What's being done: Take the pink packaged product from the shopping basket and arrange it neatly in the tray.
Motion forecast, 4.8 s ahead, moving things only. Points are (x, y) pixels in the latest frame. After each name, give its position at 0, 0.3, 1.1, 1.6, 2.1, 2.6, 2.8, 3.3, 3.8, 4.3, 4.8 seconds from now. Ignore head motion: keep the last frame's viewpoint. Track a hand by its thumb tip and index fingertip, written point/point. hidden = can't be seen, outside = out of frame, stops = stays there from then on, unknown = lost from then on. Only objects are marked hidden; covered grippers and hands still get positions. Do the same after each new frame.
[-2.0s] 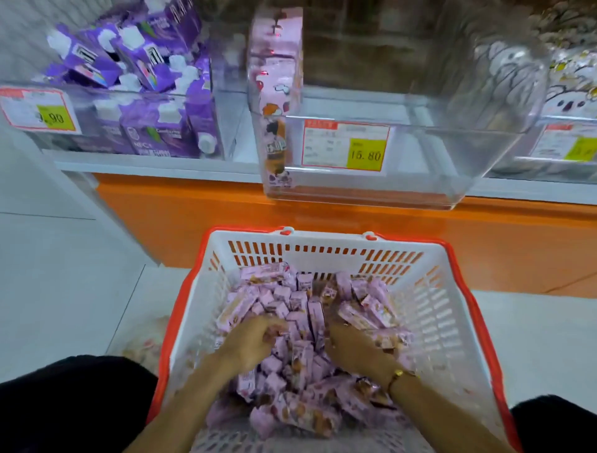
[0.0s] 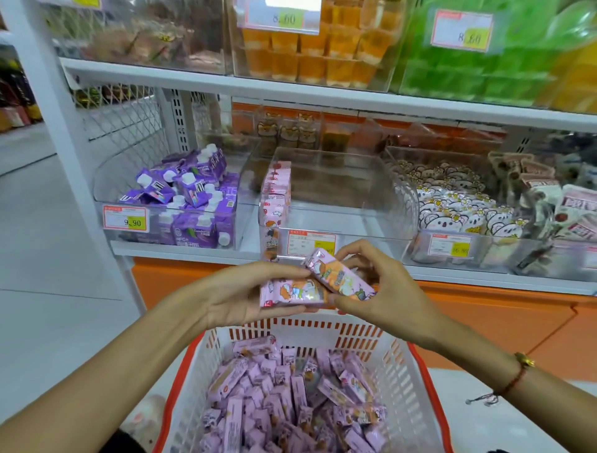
pink snack pack: (292, 292) (318, 270) (307, 273) (286, 127) (292, 155) (285, 168) (288, 168) (286, 164) (286, 164) hidden hidden
pink snack pack: (340, 276) (354, 269) (327, 274) (330, 170) (309, 180) (300, 191) (301, 190) (298, 189) stops
left hand: (307, 275)/(319, 281) (315, 267)/(321, 262) (333, 268)/(339, 258) (330, 192)/(306, 133) (271, 184)/(271, 172) (271, 184)/(277, 169) (271, 184)/(277, 171) (271, 183)/(277, 167) (270, 182)/(268, 171) (294, 307)/(297, 306) (299, 371)/(297, 357)
right hand: (327, 297)/(333, 263) (335, 279)/(346, 261) (346, 257)/(327, 255) (312, 168)/(306, 153) (296, 183)/(305, 177) (291, 204)/(298, 197) (296, 200)/(305, 197) (297, 200)/(301, 193) (305, 199)/(310, 188) (321, 349)/(317, 348) (324, 399)/(333, 378)

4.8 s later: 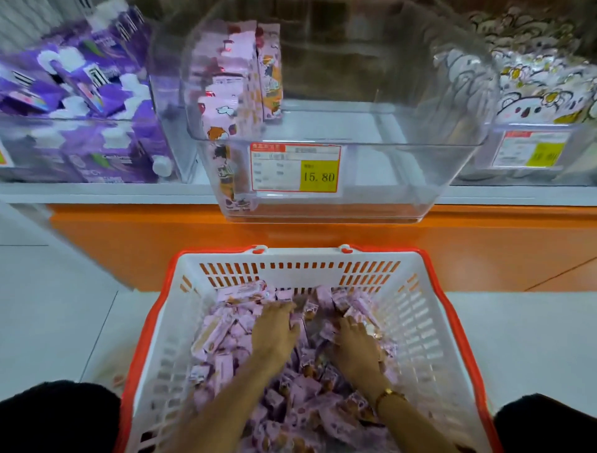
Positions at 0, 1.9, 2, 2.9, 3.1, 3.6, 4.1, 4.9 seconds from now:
pink snack pack: hidden hidden hidden hidden hidden outside (229, 24) (233, 51)
pink snack pack: hidden (368, 335) (338, 399) hidden hidden (267, 21) (263, 83) (268, 118)
right hand: (327, 341)/(337, 317) (344, 306)/(329, 273) (362, 328)/(326, 275) outside outside (284, 42)/(297, 16) (277, 88)/(293, 60) (264, 99)/(277, 103)

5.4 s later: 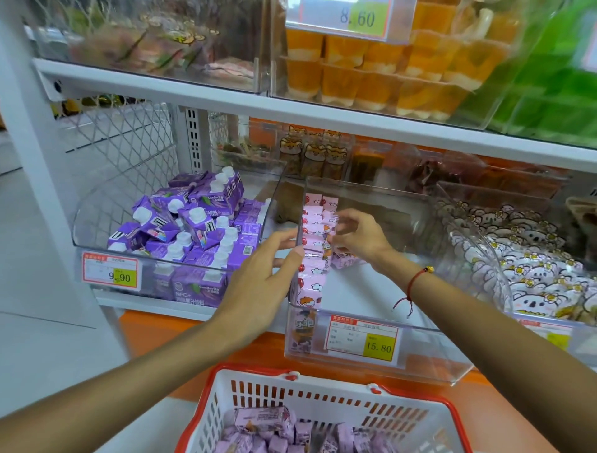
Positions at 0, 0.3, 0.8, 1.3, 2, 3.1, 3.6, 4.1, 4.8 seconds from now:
pink snack pack: (345, 261) (345, 261) (353, 261) (377, 263) (369, 265) (328, 260) (332, 253) stops
left hand: (304, 246)/(311, 233) (302, 250)/(311, 235) (298, 254)/(307, 231) (303, 255)/(311, 238) (301, 254)/(309, 233) (301, 252)/(309, 235) (295, 249)/(298, 237) outside outside
right hand: (329, 241)/(334, 219) (329, 246)/(334, 235) (367, 249)/(365, 237) (383, 275)/(389, 273) (373, 271)/(360, 249) (327, 257)/(335, 236) (349, 249)/(357, 226) outside outside

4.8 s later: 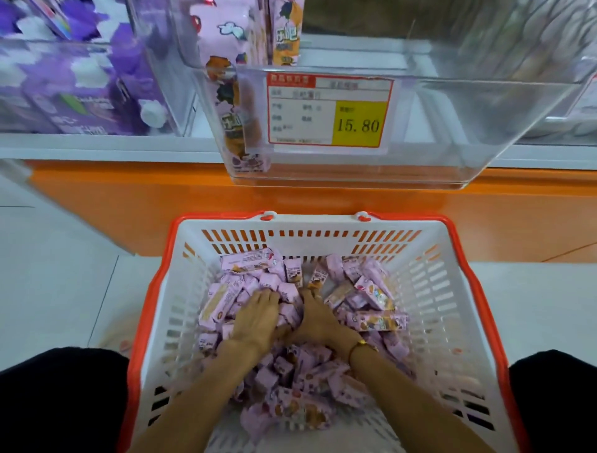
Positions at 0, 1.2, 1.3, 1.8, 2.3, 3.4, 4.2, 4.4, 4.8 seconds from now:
pink snack pack: hidden (312, 223) (314, 235) outside (333, 42) (299, 51) (284, 2) outside outside
pink snack pack: hidden (262, 248) (248, 251) outside outside outside hidden hidden outside
pink snack pack: hidden (205, 259) (169, 267) outside outside (65, 19) outside hidden outside
left hand: (287, 320)/(278, 293) (286, 209)/(255, 212) (292, 216)/(282, 189) unknown
right hand: (278, 338)/(297, 286) (292, 254)/(286, 258) (288, 265)/(279, 261) unknown

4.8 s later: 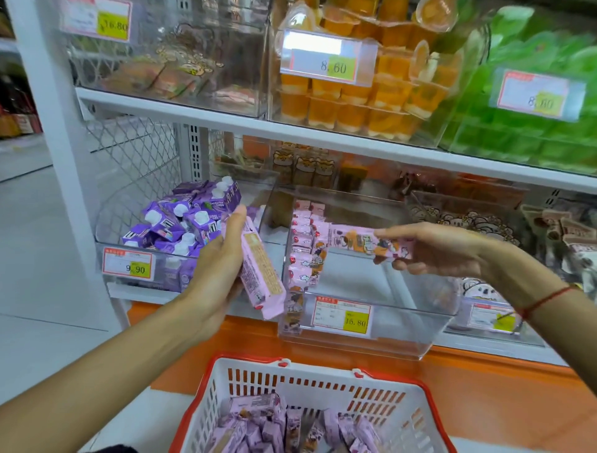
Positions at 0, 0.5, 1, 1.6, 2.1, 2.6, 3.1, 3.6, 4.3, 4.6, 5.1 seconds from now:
pink snack pack: (369, 243) (323, 263) (318, 265) (317, 264) hidden hidden hidden hidden hidden hidden hidden
pink snack pack: (260, 267) (262, 281) (273, 272) (291, 233) (317, 251) (323, 266) stops
left hand: (242, 204)/(261, 236) (245, 215)/(266, 249) (247, 212)/(276, 227) (269, 227)/(290, 252) (265, 204)/(278, 271) (290, 262)/(293, 244) (285, 260)/(292, 246) (285, 259)/(289, 244) (318, 322)/(318, 319) (297, 448)/(300, 445) outside
right hand: (372, 240)/(364, 250) (315, 259)/(326, 266) (316, 262)/(325, 250) (312, 250)/(321, 180) (332, 257)/(323, 237) (317, 281)/(326, 262) (320, 282)/(308, 250) (316, 276)/(320, 251) (344, 338)/(342, 331) outside outside

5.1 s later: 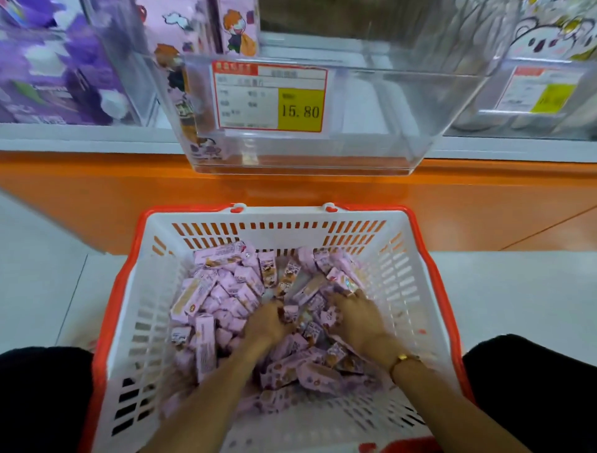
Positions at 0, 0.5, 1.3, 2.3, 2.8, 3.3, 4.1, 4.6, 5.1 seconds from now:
pink snack pack: hidden (266, 273) (228, 297) hidden outside outside hidden outside (213, 18)
pink snack pack: hidden (312, 287) (254, 300) outside outside outside outside outside outside
pink snack pack: hidden hidden (309, 376) hidden (249, 37) (238, 47) hidden hidden hidden
left hand: (304, 320)/(290, 312) (263, 276)/(265, 269) (259, 297)/(253, 300) outside outside outside unknown
right hand: (329, 323)/(329, 294) (320, 258)/(320, 268) (314, 399)/(319, 374) unknown

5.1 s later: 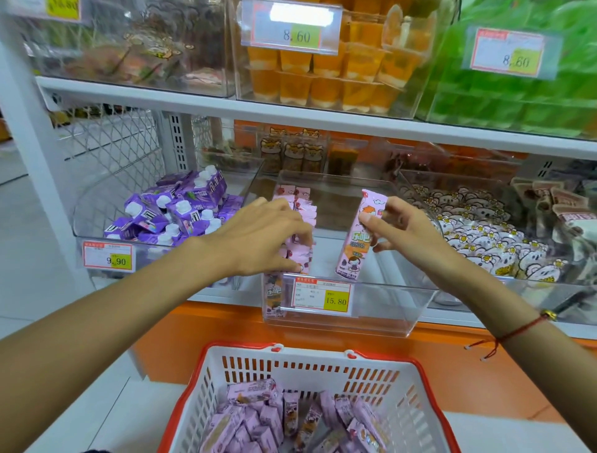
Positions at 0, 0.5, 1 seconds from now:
pink snack pack: (360, 234) (358, 232) (318, 265)
left hand: (310, 263)/(316, 239) (272, 231)/(268, 197) (271, 237)/(278, 224)
right hand: (361, 215)/(360, 212) (353, 216)/(358, 214) (311, 270)/(305, 260)

